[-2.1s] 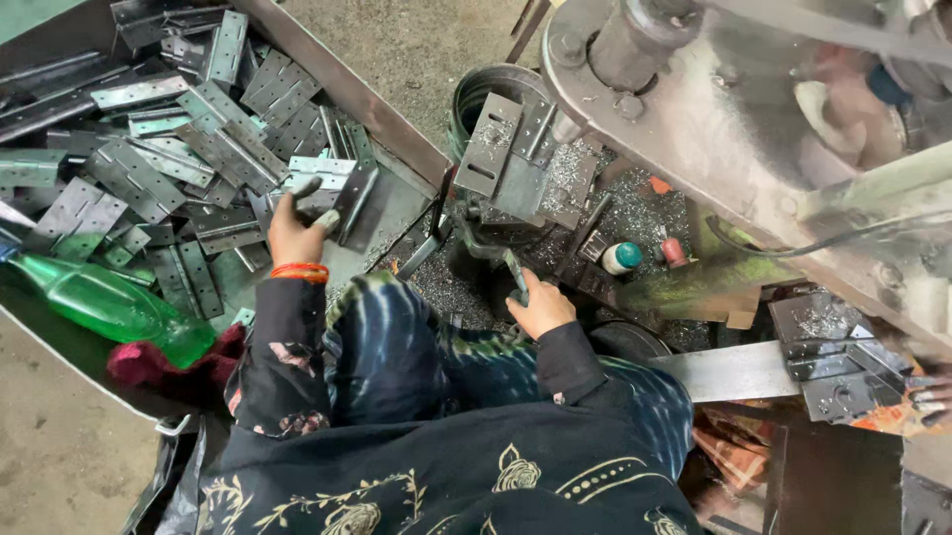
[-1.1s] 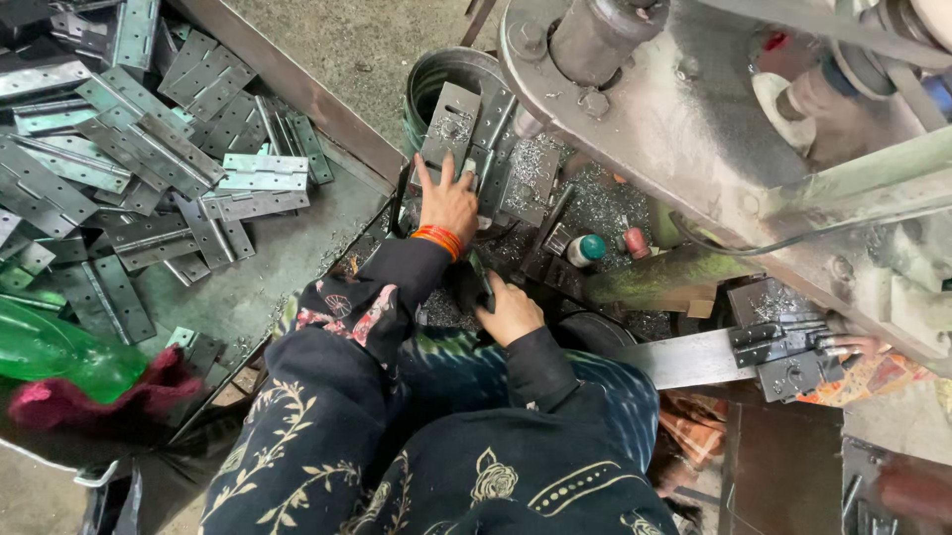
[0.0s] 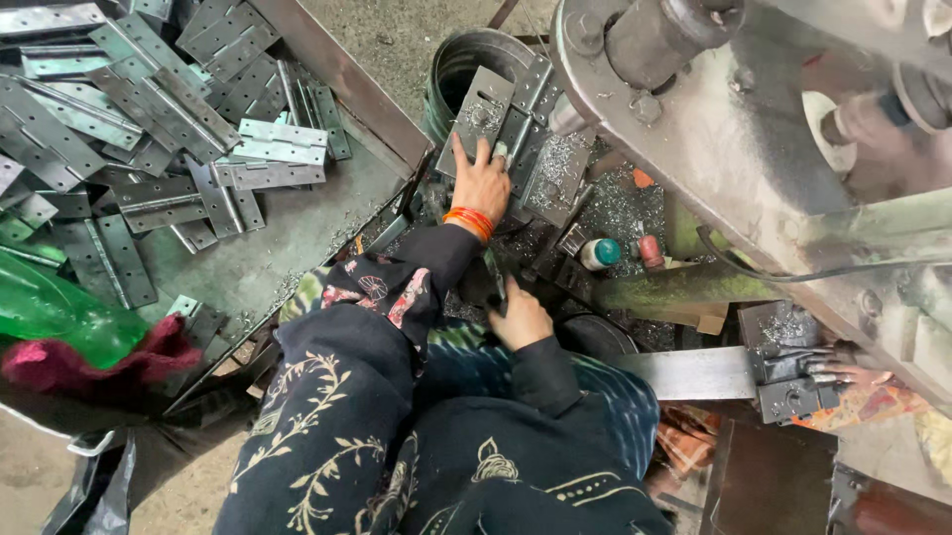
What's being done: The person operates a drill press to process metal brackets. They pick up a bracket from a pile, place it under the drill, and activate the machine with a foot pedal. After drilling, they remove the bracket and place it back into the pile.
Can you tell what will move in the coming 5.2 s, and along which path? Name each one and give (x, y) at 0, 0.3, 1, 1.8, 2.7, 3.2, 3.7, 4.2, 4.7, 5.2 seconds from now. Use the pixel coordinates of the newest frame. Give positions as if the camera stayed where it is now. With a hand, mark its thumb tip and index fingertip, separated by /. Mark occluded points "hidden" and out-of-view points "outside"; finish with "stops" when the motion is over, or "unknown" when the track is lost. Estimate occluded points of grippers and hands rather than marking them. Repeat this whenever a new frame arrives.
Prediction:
steel hinge bracket: (515, 146) (520, 135) (523, 124) (545, 115) (525, 173) (547, 199) (523, 180) (519, 163) (520, 157) (522, 139)
bent metal drill press lever: (489, 265) (483, 274) (480, 274) (490, 276) (508, 267) (506, 274) (506, 274) (495, 275) (501, 271) (487, 275)
left hand: (504, 183)/(497, 175) (507, 182)/(500, 177) (513, 178)/(507, 166) (522, 157)/(516, 142) (505, 211)/(506, 196) (519, 182)/(524, 165) (500, 207)/(501, 183) (495, 195)/(500, 184) (500, 190)/(497, 181) (505, 181)/(502, 171)
right hand: (488, 313)/(510, 275) (474, 327)/(502, 291) (472, 326)/(499, 290) (479, 324)/(507, 289) (501, 303)/(522, 269) (566, 237)/(581, 222) (513, 237)/(519, 206) (490, 319)/(515, 286) (494, 312)/(517, 278) (476, 323)/(503, 291)

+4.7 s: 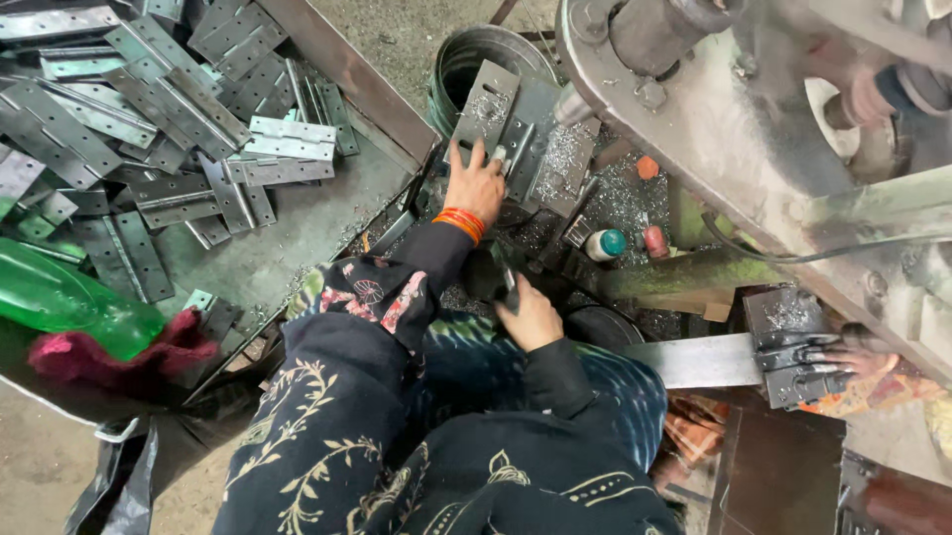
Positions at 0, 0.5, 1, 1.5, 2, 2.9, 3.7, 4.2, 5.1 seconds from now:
steel hinge bracket: (518, 153) (519, 135) (525, 119) (533, 113) (531, 102) stops
steel hinge bracket: (292, 140) (292, 140) (292, 140) (292, 140) (292, 140) (285, 144) (457, 171) (519, 166) (506, 142)
bent metal drill press lever: (503, 267) (489, 272) (485, 275) (504, 261) (497, 269) (476, 239) (495, 248) (507, 261) (490, 277)
left hand: (499, 186)/(495, 178) (503, 178)/(500, 168) (512, 164)/(508, 157) (518, 166)/(511, 146) (500, 158)/(491, 131) (298, 174)/(296, 166) (422, 155)/(408, 117) (498, 218)/(492, 186) (499, 195)/(493, 183)
right hand: (497, 308)/(519, 274) (479, 320)/(506, 288) (477, 322)/(502, 289) (500, 304)/(519, 267) (491, 313)/(515, 278) (501, 293)/(518, 257) (500, 300)/(519, 263) (500, 300)/(520, 259) (481, 316)/(506, 278)

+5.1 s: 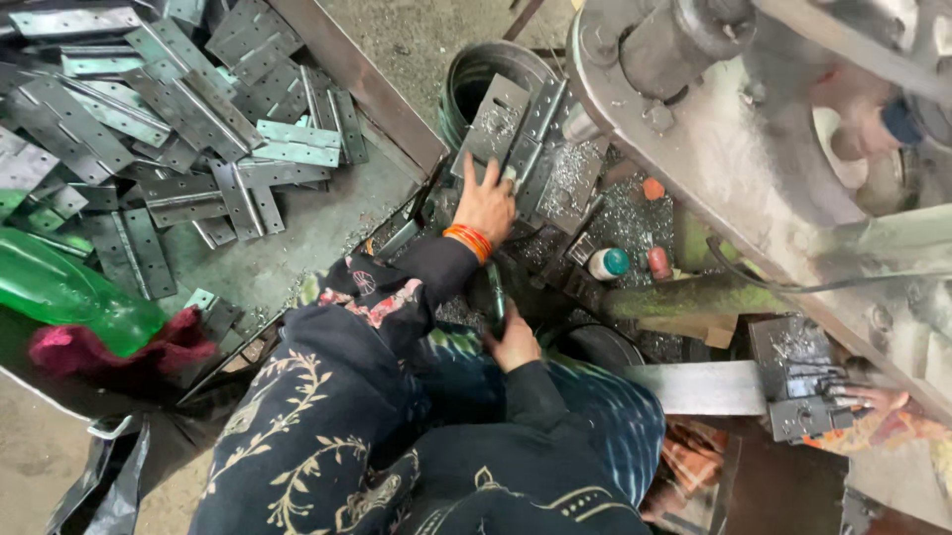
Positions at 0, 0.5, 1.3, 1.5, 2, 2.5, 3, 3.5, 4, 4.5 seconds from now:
steel hinge bracket: (521, 156) (523, 149) (531, 158) (535, 145) (535, 135) (545, 124) (537, 144) (532, 185) (533, 208) (515, 188)
bent metal drill press lever: (495, 287) (492, 280) (492, 290) (504, 277) (493, 281) (489, 289) (509, 273) (516, 277) (510, 282) (510, 282)
left hand: (509, 206)/(504, 194) (519, 189)/(509, 175) (518, 188)/(511, 181) (523, 178)/(516, 172) (522, 182)/(514, 172) (528, 163)/(523, 147) (522, 187)/(511, 180) (507, 215)/(501, 205) (512, 186)/(510, 171) (494, 177)/(504, 152)
right hand: (484, 325)/(511, 288) (486, 323)/(509, 289) (483, 331)/(511, 295) (498, 315)/(520, 280) (484, 326)/(511, 290) (479, 331)/(506, 297) (502, 309)/(525, 275) (505, 307)/(527, 274) (544, 256)/(571, 228) (540, 237)/(546, 217)

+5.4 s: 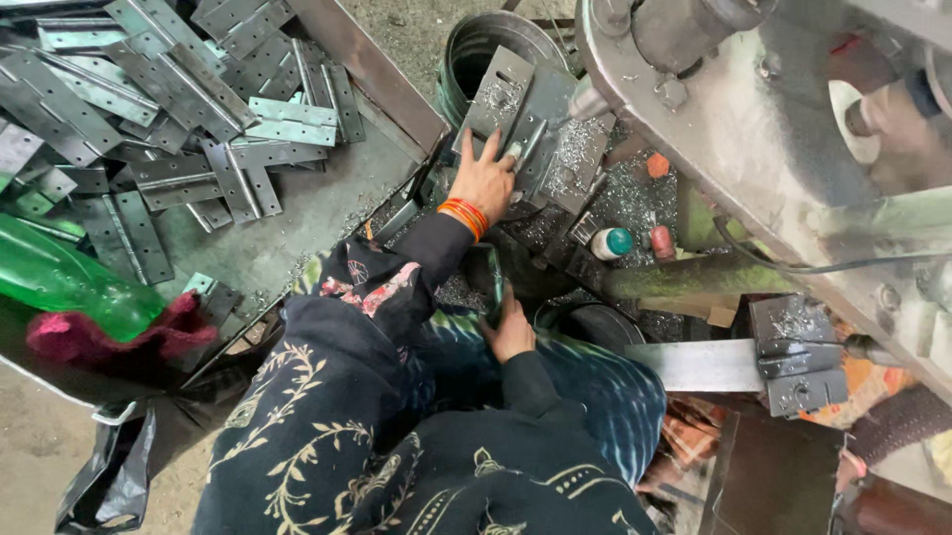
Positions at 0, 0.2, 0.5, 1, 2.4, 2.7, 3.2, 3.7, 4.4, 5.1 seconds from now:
steel hinge bracket: (528, 149) (528, 145) (531, 141) (534, 143) (547, 119) (550, 109) (550, 108) (548, 113) (550, 112) (549, 104)
bent metal drill press lever: (494, 270) (506, 267) (498, 273) (511, 269) (509, 268) (501, 274) (506, 273) (505, 272) (503, 271) (479, 245)
left hand: (507, 193)/(505, 184) (508, 187)/(505, 179) (516, 178)/(508, 171) (515, 179)/(510, 176) (525, 171)/(520, 147) (525, 167)/(522, 147) (524, 167)/(523, 148) (524, 171)/(521, 159) (523, 173)/(521, 166) (373, 161)/(363, 143)
right hand: (480, 323)/(511, 283) (498, 308)/(521, 269) (488, 315)/(512, 282) (500, 307)/(524, 271) (501, 310)/(521, 271) (494, 315)/(518, 283) (495, 313)/(521, 277) (497, 314)/(523, 275) (493, 321)/(519, 282) (505, 296)/(523, 262)

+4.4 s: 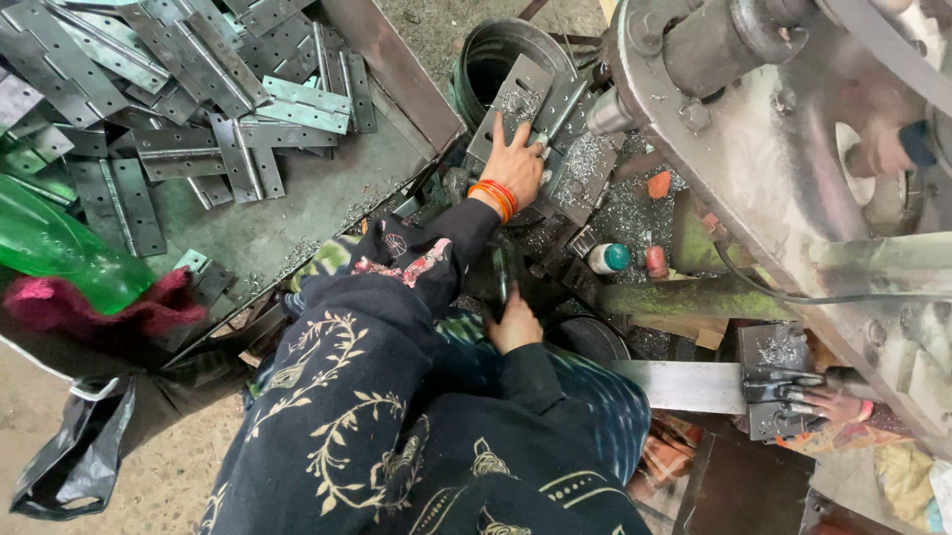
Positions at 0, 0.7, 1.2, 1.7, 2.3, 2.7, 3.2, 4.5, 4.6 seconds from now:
steel hinge bracket: (248, 159) (248, 159) (235, 147) (266, 197) (510, 165) (535, 171) (543, 160) (542, 140) (544, 141)
bent metal drill press lever: (501, 267) (486, 237) (488, 235) (494, 240) (510, 248) (510, 256) (492, 280) stops
left hand: (531, 171)/(529, 164) (379, 143)/(370, 124) (268, 184)/(237, 153) (269, 212)/(212, 198) (486, 170)/(478, 113) (510, 202)/(510, 186) (511, 193)/(516, 174) (526, 182)/(518, 179) (524, 182)/(516, 178)
right hand: (486, 316)/(515, 280) (503, 292)/(523, 260) (500, 291)/(521, 256) (502, 295)/(524, 261) (504, 295)/(526, 261) (499, 295)/(523, 258) (471, 320)/(502, 287) (481, 312)/(507, 278) (479, 313)/(503, 282)

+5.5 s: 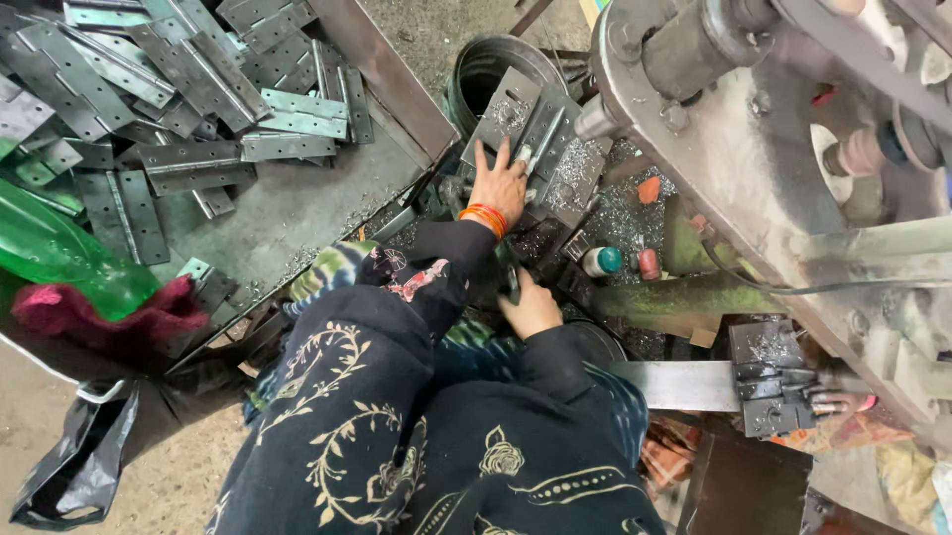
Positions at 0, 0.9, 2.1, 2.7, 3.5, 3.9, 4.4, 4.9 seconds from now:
steel hinge bracket: (543, 141) (552, 119) (548, 128) (537, 177) (554, 193) (530, 177) (532, 162) (532, 148)
bent metal drill press lever: (509, 266) (499, 274) (514, 267) (519, 265) (516, 278) (516, 278) (490, 278) (506, 267)
left hand: (523, 188)/(521, 173) (530, 156)/(525, 148) (528, 178)/(522, 160) (520, 212)/(513, 204) (495, 161)/(507, 129) (507, 219)/(513, 192) (510, 193)/(512, 184) (517, 182)/(513, 173)
right hand: (500, 301)/(521, 269) (485, 313)/(513, 280) (501, 299)/(524, 265) (505, 298)/(529, 266) (572, 229)/(584, 217) (519, 242)/(532, 209) (471, 323)/(504, 290) (495, 301)/(519, 270)

